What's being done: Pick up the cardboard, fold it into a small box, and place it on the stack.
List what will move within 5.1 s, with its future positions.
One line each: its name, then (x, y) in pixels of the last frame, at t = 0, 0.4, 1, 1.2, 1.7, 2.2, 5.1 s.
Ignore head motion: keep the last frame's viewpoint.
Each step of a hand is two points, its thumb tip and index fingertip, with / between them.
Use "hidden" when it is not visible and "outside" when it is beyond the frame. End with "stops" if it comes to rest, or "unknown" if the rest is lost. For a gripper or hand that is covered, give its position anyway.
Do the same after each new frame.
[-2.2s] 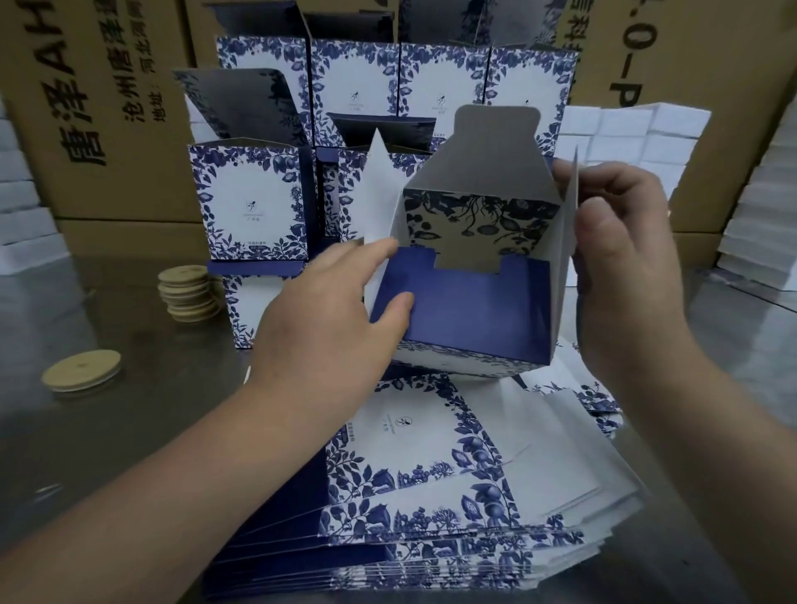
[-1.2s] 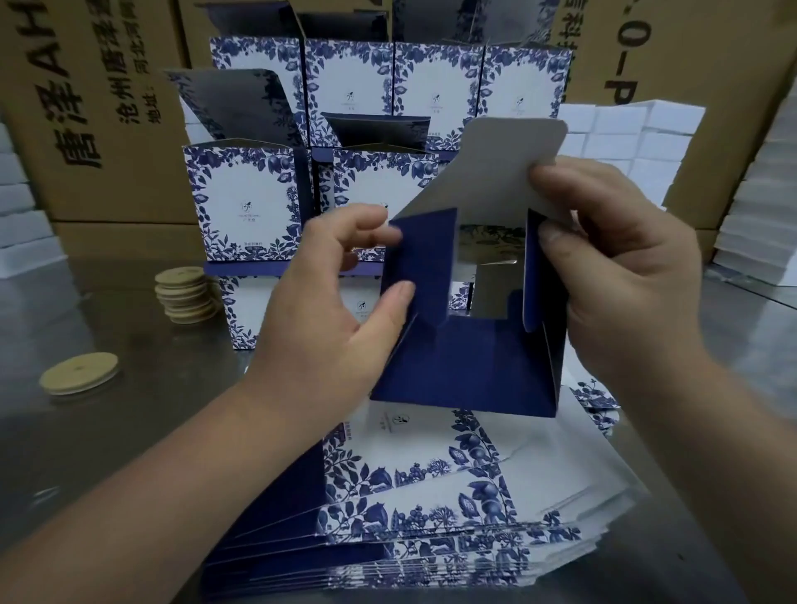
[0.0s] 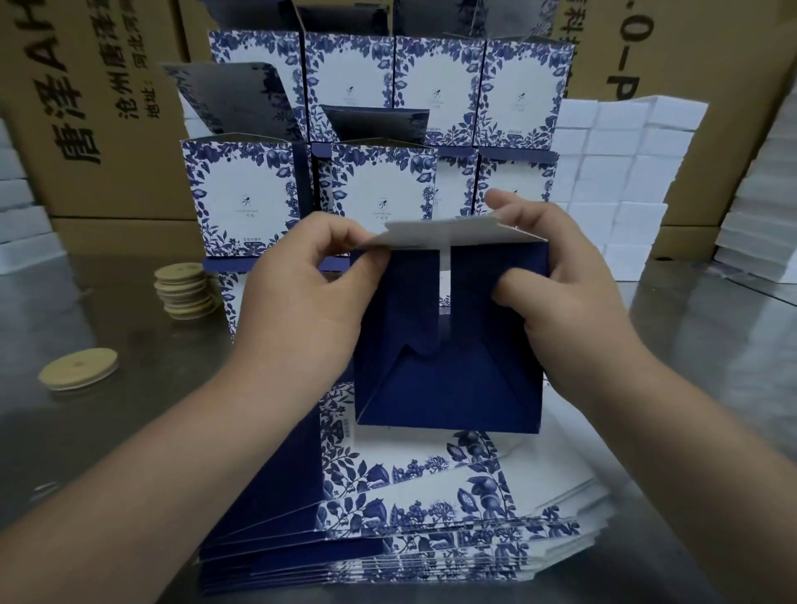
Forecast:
blue and white floral cardboard box: (451, 330) (451, 323) (457, 315) (451, 313) (428, 318) (442, 311) (450, 285)
left hand: (381, 237)/(384, 245) (415, 284)/(425, 192) (418, 307)/(435, 265) (414, 301)/(424, 278) (412, 303)/(352, 208) (420, 306)/(370, 203) (368, 261)/(403, 176)
right hand: (497, 284)/(480, 222) (504, 281)/(487, 227) (491, 255)/(506, 215) (503, 275)/(495, 227) (450, 299)/(468, 233) (457, 280)/(492, 205) (516, 236)/(488, 175)

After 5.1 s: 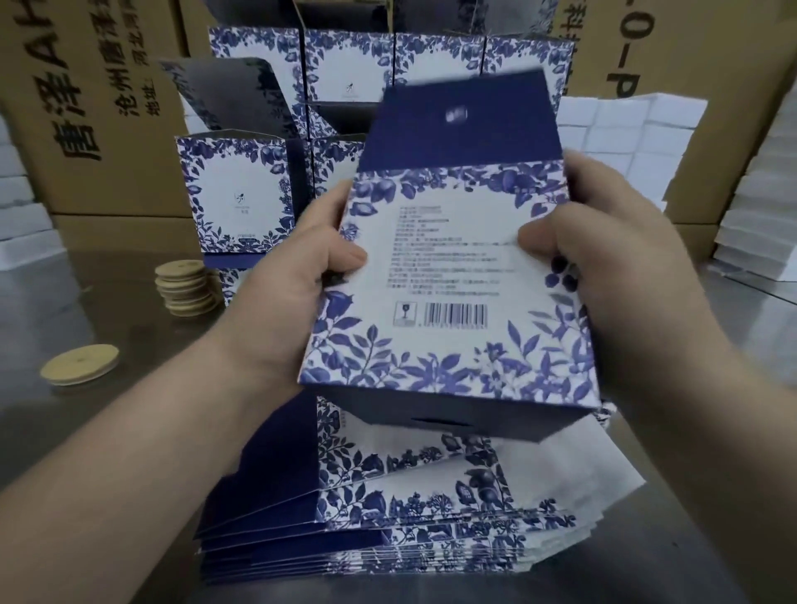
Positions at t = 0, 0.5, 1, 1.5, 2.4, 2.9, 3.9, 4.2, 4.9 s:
blue and white floral cardboard box: (448, 280) (436, 319) (436, 332) (435, 337) (435, 348) (435, 356) (431, 346) (429, 345) (434, 328)
left hand: (367, 257)/(402, 172) (369, 231)/(381, 252) (375, 228)/(377, 286) (377, 255)/(371, 283) (379, 255)/(408, 256) (429, 306)/(429, 252) (399, 292)/(410, 246) (393, 294)/(413, 251) (374, 277)/(384, 251)
right hand: (513, 231)/(485, 171) (487, 281)/(474, 233) (504, 234)/(466, 275) (493, 243)/(493, 297) (498, 262)/(468, 247) (429, 301)/(421, 267) (466, 288)/(450, 250) (476, 285)/(462, 244) (512, 290)/(492, 285)

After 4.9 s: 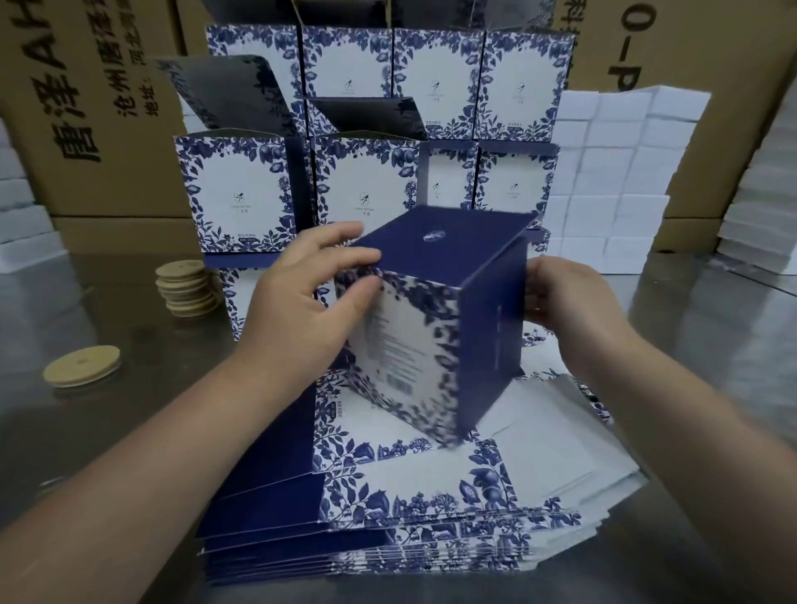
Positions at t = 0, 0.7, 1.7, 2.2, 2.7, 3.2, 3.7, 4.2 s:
blue and white floral cardboard box: (436, 326) (414, 329) (486, 283) (537, 242) (541, 245) (539, 255) (484, 252) (463, 274)
left hand: (375, 275)/(385, 248) (336, 265)/(363, 264) (408, 350)/(414, 343) (418, 276)/(430, 241) (402, 242)/(413, 224) (503, 364)/(469, 367) (530, 433)/(490, 371) (543, 457)/(506, 393)
right hand: (515, 286)/(494, 282) (498, 336)/(494, 215) (526, 263)/(555, 183) (546, 219)/(655, 181) (543, 222)/(654, 180) (530, 235)/(645, 196) (457, 233)/(555, 204) (414, 258)/(502, 229)

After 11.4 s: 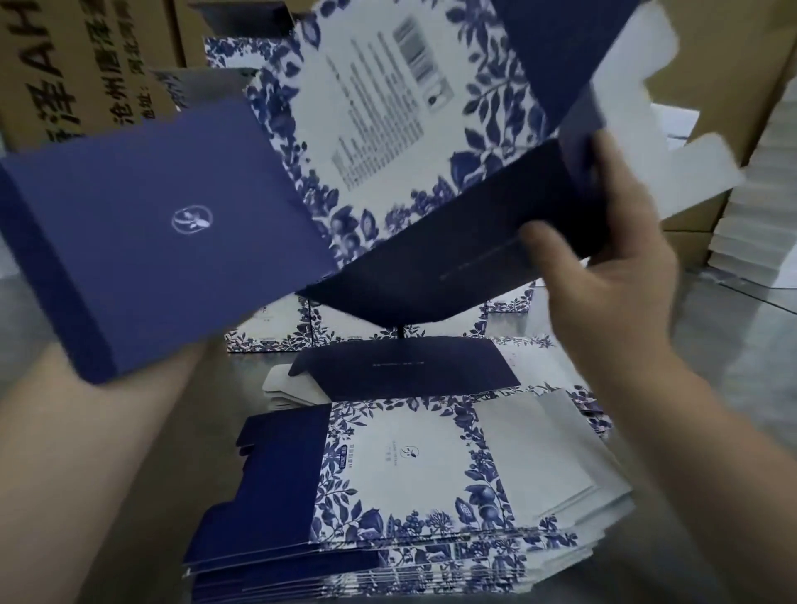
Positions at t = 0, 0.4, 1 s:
blue and white floral cardboard box: (417, 168) (414, 182) (409, 210)

